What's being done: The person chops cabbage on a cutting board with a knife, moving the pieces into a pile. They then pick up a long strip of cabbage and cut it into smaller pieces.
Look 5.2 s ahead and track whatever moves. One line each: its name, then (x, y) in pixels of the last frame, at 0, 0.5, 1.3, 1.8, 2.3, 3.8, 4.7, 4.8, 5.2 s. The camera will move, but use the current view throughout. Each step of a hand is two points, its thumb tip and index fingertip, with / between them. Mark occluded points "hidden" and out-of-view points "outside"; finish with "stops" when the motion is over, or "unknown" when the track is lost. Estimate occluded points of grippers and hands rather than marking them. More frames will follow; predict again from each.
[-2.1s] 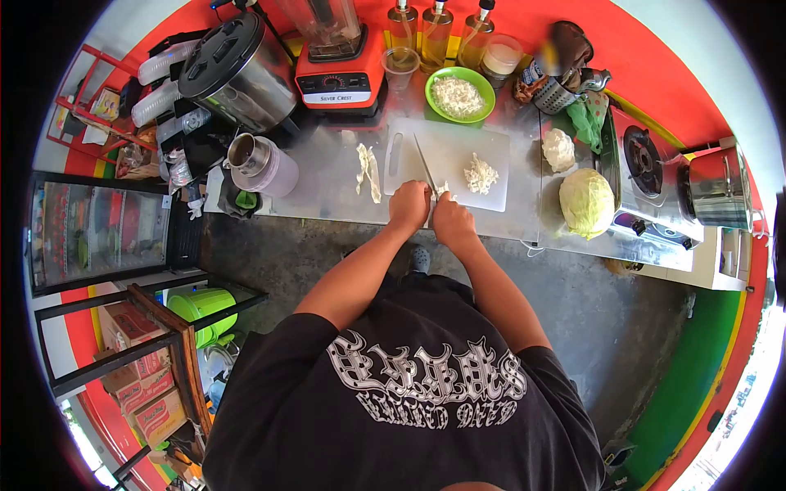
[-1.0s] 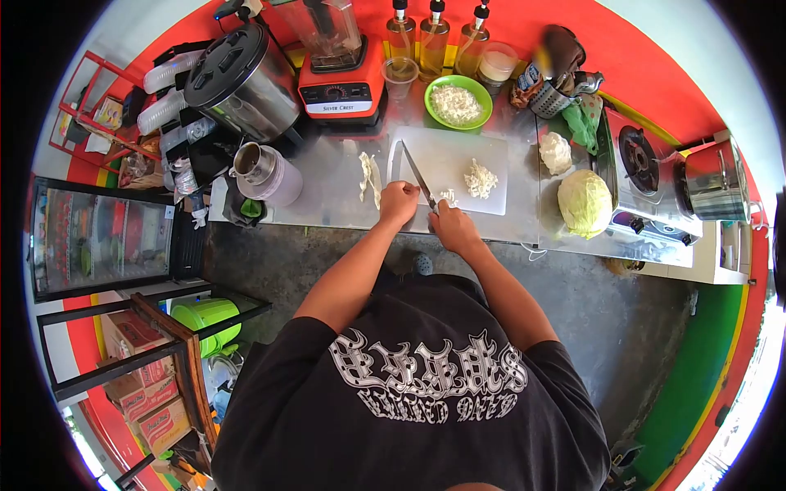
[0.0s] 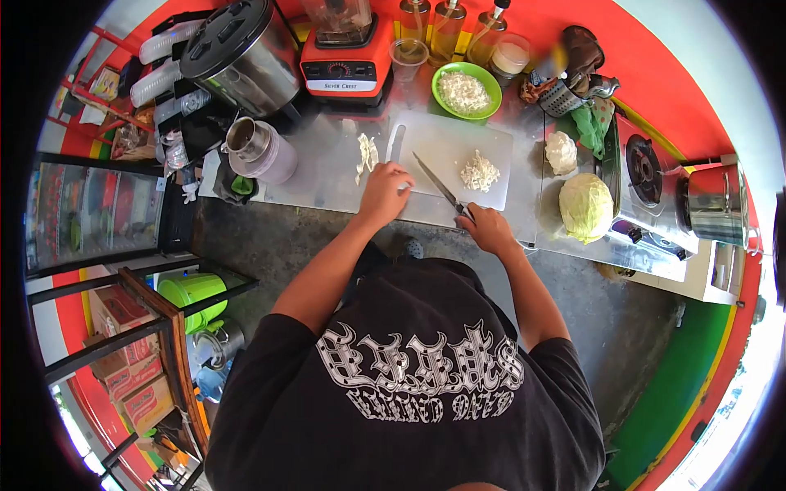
kitchen knife: (442, 188) (489, 189) (506, 209) (496, 210) (461, 194) (451, 177) (461, 163) (464, 165) (490, 206)
long cabbage strip: (362, 157) (362, 157) (362, 157) (362, 157) (362, 157) (394, 161) (422, 165) (422, 165) (416, 164)
left hand: (408, 186)/(411, 181) (438, 203)/(439, 199) (464, 206)/(465, 203) (461, 200)/(461, 193) (437, 173)/(440, 168) (423, 173)/(416, 169) (451, 194)/(482, 185) (449, 191)/(482, 186) (446, 177)/(475, 165)
right hand: (461, 216)/(473, 214) (491, 220)/(501, 224) (506, 243)/(514, 249) (499, 244)/(507, 248) (471, 226)/(481, 227) (464, 207)/(473, 206) (478, 208)/(489, 201) (481, 214)/(492, 207) (501, 241)/(512, 237)

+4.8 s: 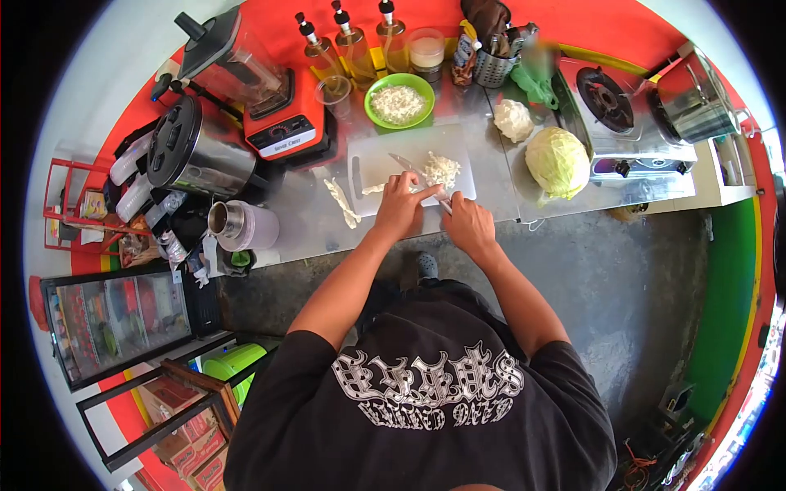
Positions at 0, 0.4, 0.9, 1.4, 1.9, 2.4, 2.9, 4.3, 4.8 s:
kitchen knife: (416, 172) (454, 201) (447, 208) (416, 189) (409, 192) (407, 189) (405, 180) (398, 178) (398, 179)
long cabbage strip: (378, 188) (375, 188) (399, 188) (404, 188) (399, 187) hidden hidden (392, 190) (392, 186)
left hand: (412, 201)/(439, 185) (406, 189)/(428, 168) (397, 190)/(400, 174) (404, 192)/(404, 185) (398, 189)/(402, 182) (398, 188)/(399, 183) stops
right hand: (450, 211)/(458, 201) (477, 230)/(487, 222) (457, 225)/(467, 223) (428, 218)/(440, 215) (413, 222)/(425, 223) (409, 215)/(420, 216) (412, 211)/(422, 211) (411, 207)/(416, 206) (410, 209)/(416, 207)

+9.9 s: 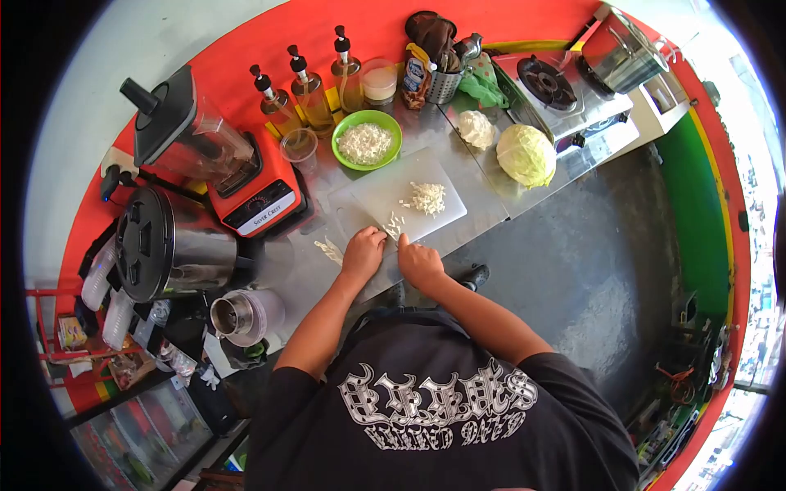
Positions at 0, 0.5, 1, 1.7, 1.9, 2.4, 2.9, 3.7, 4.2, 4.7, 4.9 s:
kitchen knife: (379, 223) (378, 222) (379, 228) (377, 228) (377, 230) (376, 229) (397, 214) (391, 227) (388, 223) (383, 218) (381, 217)
right hand: (405, 245)/(409, 242) (404, 250)/(407, 246) (403, 252)/(408, 250) (402, 253)/(403, 250) (402, 259)/(405, 257) (401, 258)/(403, 255) (417, 245)/(424, 238) (410, 254)/(415, 250) (409, 248)/(412, 246) (408, 242)/(410, 240) (406, 242)/(410, 240)

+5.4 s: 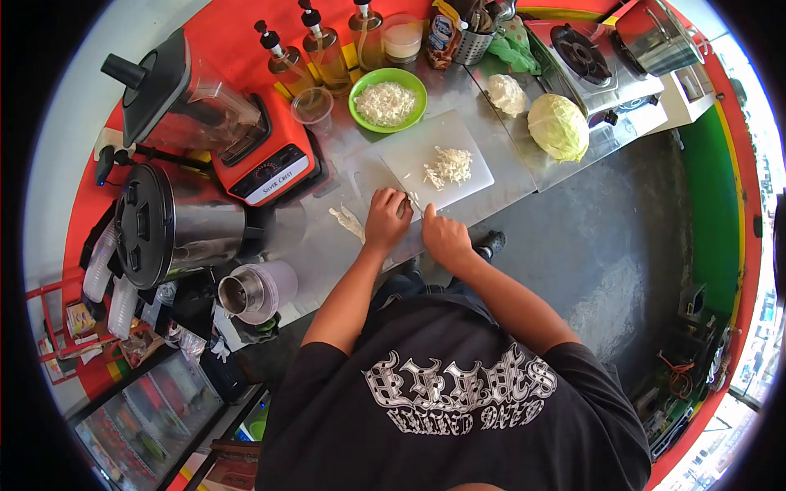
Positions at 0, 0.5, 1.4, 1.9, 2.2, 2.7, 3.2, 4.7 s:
kitchen knife: (407, 190) (405, 195) (399, 187) (399, 183) (426, 172) (422, 179) (418, 187) (412, 188)
long cabbage strip: hidden hidden hidden hidden (403, 206) (424, 199) hidden hidden
left hand: (408, 200)/(405, 195) (405, 202)/(403, 197) (404, 201)/(401, 199) (405, 204)/(404, 201) (405, 206)/(408, 199) (421, 197)/(421, 195) (419, 197)/(418, 197) (418, 202)/(414, 201)
right hand: (430, 219)/(434, 217) (429, 220)/(432, 216) (426, 219)/(430, 214) (419, 219)/(430, 215) (446, 208)/(457, 201) (449, 205)/(456, 197) (450, 217)/(453, 208) (443, 215)/(445, 207)

